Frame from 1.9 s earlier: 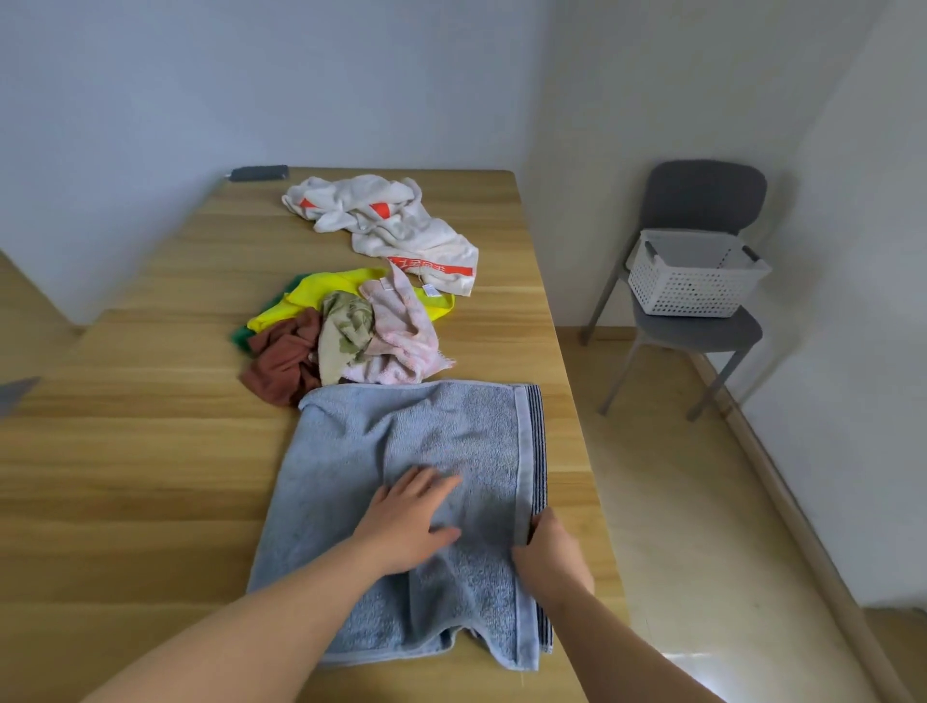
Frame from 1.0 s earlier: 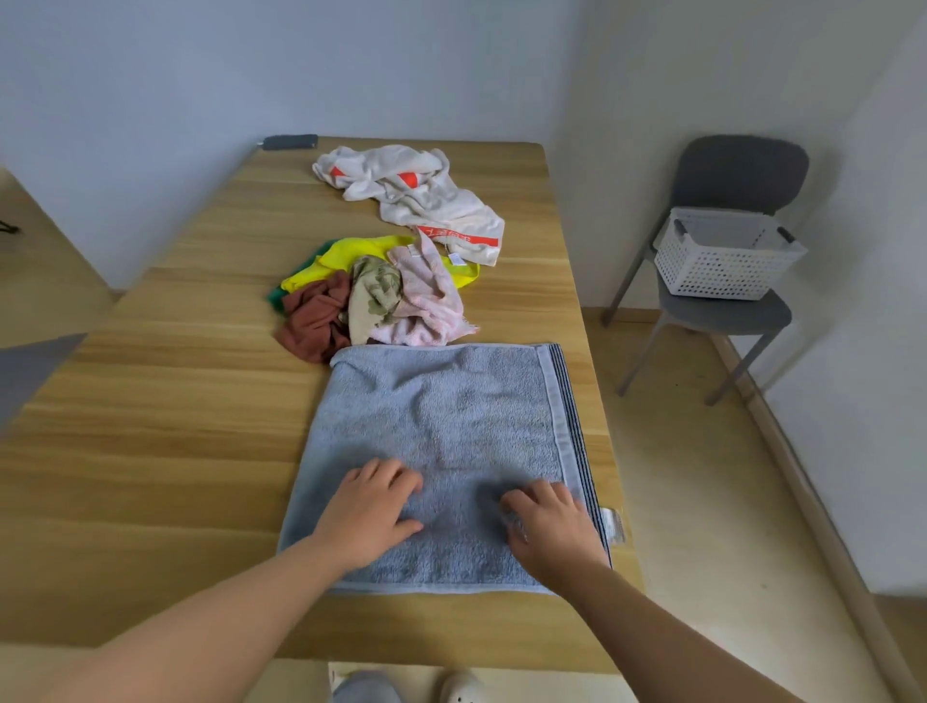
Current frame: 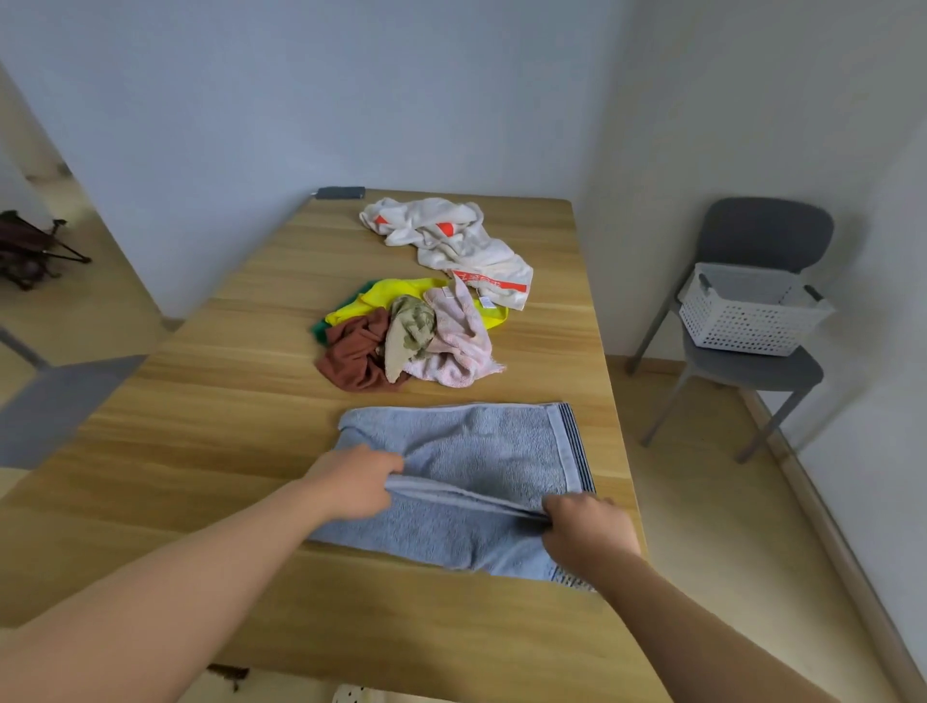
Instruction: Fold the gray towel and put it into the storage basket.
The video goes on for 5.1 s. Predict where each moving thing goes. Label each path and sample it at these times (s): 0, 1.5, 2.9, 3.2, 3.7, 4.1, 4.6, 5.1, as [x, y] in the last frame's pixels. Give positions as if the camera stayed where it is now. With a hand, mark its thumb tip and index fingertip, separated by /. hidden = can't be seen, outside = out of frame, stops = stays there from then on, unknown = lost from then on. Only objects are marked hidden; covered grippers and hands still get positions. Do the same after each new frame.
gray towel: [463, 488] [465, 435] [466, 291] [478, 319] [472, 337] [494, 250] [508, 485] [495, 490]
left hand: [378, 482]/[386, 489] [414, 394]/[422, 362] [430, 155]/[439, 135] [429, 173]/[418, 141] [428, 178]/[413, 173] [445, 107]/[435, 93] [467, 430]/[468, 422] [448, 419]/[438, 397]
right hand: [560, 521]/[549, 521] [487, 418]/[472, 373] [526, 194]/[562, 190] [547, 166]/[573, 138] [562, 176]/[555, 184] [600, 111]/[601, 103] [559, 423]/[547, 419] [533, 403]/[538, 397]

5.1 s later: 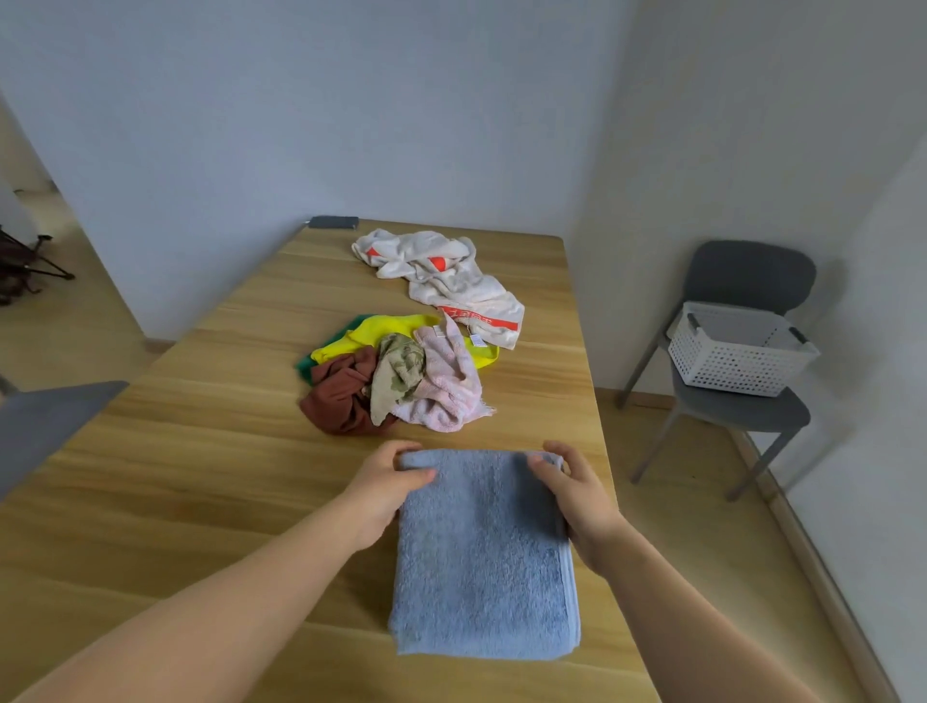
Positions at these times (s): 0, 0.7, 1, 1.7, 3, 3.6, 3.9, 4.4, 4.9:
gray towel: [482, 554] [477, 570] [473, 561] [483, 560] [883, 472] [785, 316] [766, 293] [734, 325] [718, 349]
left hand: [435, 474]/[425, 448] [436, 514]/[435, 506] [429, 493]/[434, 489] [460, 503]/[448, 514] [843, 425]/[819, 431] [760, 292]/[745, 295] [736, 282]/[747, 271] [713, 319]/[708, 319] [712, 345]/[693, 341]
right hand: [524, 460]/[529, 452] [507, 548]/[523, 546] [500, 537]/[501, 523] [508, 549]/[513, 549] outside/[924, 472] [809, 318]/[806, 317] [784, 295]/[781, 296] [744, 329]/[745, 323] [732, 351]/[723, 352]

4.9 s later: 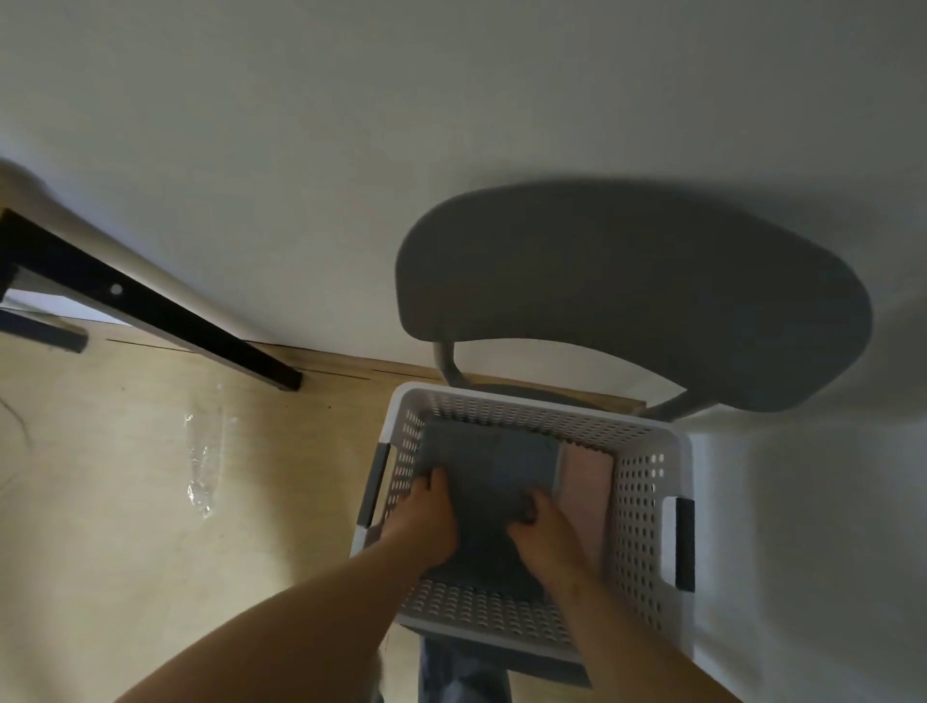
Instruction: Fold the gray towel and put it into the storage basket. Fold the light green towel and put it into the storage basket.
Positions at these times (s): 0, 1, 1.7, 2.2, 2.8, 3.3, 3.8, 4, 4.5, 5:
gray towel: [485, 500] [462, 516] stops
left hand: [446, 518]/[438, 464] outside unknown
right hand: [508, 521]/[516, 486] outside unknown

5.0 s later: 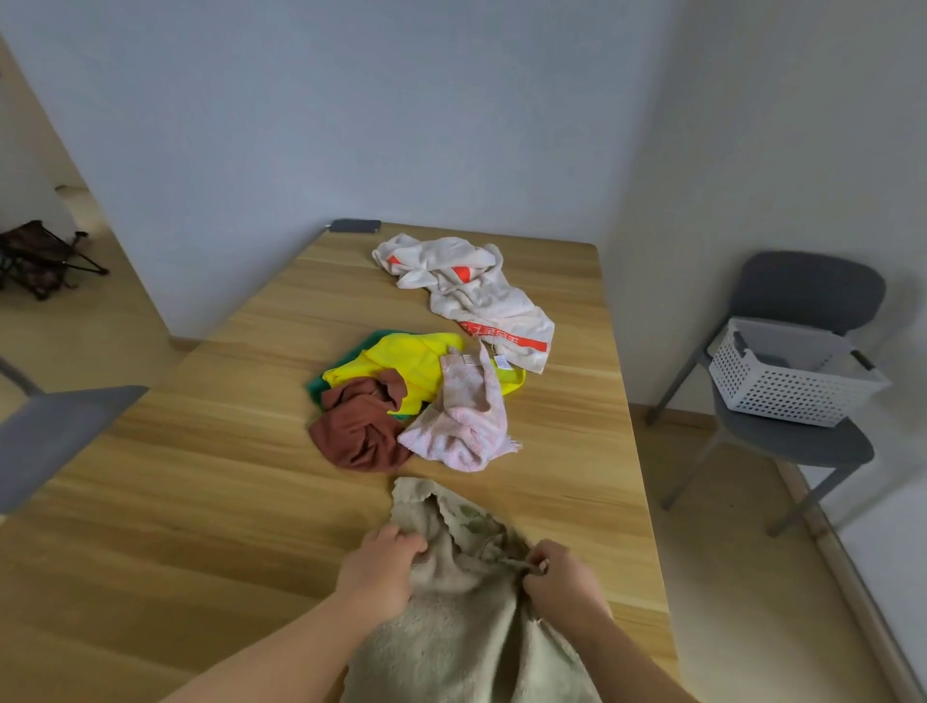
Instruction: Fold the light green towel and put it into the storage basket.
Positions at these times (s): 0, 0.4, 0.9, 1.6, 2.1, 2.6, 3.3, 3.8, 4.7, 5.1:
light green floral towel: [466, 602] [484, 585] [484, 605] [481, 606] [481, 594] [485, 630] [483, 606] [481, 606] [477, 588] [483, 575]
left hand: [401, 575]/[427, 531] [435, 570]/[448, 535] [455, 590]/[469, 547] [465, 629]/[462, 611] outside/[442, 690] [406, 652]/[429, 637] [451, 642]/[456, 602] [415, 545]/[425, 557] [392, 512]/[394, 512] [389, 471]/[387, 476]
right hand: [537, 581]/[522, 571] [537, 554]/[522, 545] [517, 601]/[513, 573] [513, 702]/[500, 655] outside [532, 677]/[539, 676] [544, 602]/[545, 610] [580, 594]/[575, 599] [599, 579]/[591, 570] [608, 549]/[602, 538]

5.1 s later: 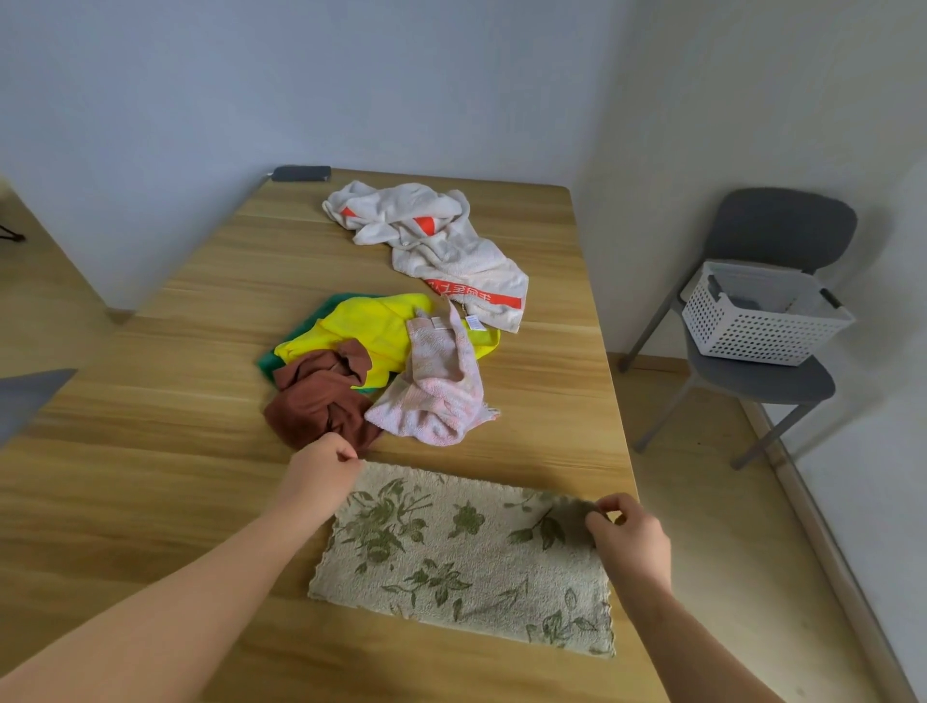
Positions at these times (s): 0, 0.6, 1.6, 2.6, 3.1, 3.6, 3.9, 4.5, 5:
light green floral towel: [466, 555] [467, 558] [430, 584] [430, 588] [454, 582] [442, 584] [445, 586] [443, 595] [477, 574]
left hand: [356, 456]/[355, 460] [444, 584]/[440, 523] [369, 548]/[395, 554] [388, 512]/[392, 538] [453, 492]/[467, 495] [398, 557]/[400, 533] [427, 588]/[375, 542] [417, 622]/[363, 567] [423, 555]/[426, 552]
right hand: [595, 518]/[588, 508] [568, 573]/[607, 550] [399, 594]/[394, 547] [465, 584]/[471, 568] [526, 528]/[504, 551] [477, 570]/[498, 568] [481, 603]/[494, 584] [460, 631]/[484, 603] [495, 615]/[515, 609]

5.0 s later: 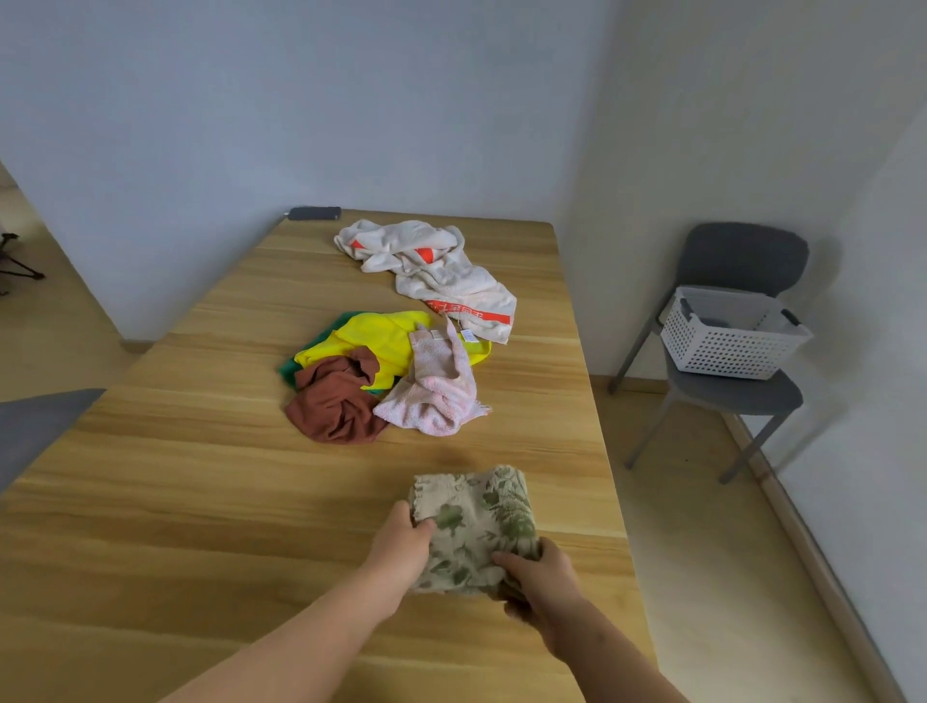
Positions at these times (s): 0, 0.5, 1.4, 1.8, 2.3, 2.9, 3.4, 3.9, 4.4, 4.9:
light green floral towel: [472, 529] [519, 575] [924, 531] [851, 370] [780, 293] [749, 331] [752, 328] [753, 325] [751, 341] [755, 329]
left hand: [426, 513]/[429, 513] [488, 533]/[479, 514] [912, 514]/[842, 472] [831, 357]/[801, 342] [765, 279]/[755, 277] [737, 324]/[726, 326] [743, 323]/[757, 333] [736, 319]/[735, 318] [746, 341]/[736, 339] [754, 337]/[742, 336]
right hand: [488, 561]/[504, 557] [548, 598]/[548, 596] outside [874, 379]/[872, 377] [797, 294]/[795, 293] [765, 325]/[760, 331] [756, 328]/[747, 328] [757, 326]/[758, 322] [759, 343]/[754, 344] [766, 333]/[759, 336]

